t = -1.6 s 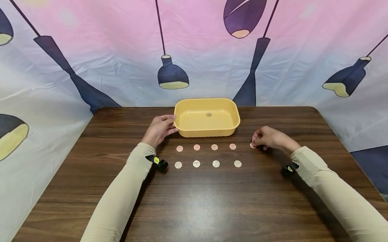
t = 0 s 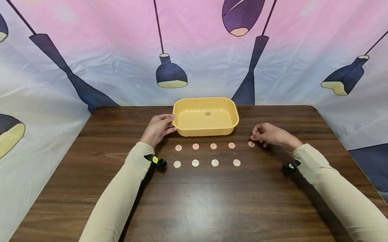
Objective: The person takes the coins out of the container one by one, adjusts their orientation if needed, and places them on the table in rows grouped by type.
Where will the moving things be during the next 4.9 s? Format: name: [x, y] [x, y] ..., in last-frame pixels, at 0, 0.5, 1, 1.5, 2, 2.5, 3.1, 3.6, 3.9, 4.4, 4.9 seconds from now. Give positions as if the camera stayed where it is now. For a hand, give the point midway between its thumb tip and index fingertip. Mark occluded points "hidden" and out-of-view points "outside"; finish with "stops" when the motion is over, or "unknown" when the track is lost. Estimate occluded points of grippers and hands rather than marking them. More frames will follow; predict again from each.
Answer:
silver coin: [207, 114] [207, 114] [207, 114] [207, 114] [208, 115] [210, 117] [219, 116] [236, 126] [247, 139] [256, 158] [258, 162]
right hand: [248, 137] [236, 111] [210, 111] [204, 114] [205, 116] [205, 116] [216, 115] [233, 125] [245, 138] [254, 157] [255, 160]

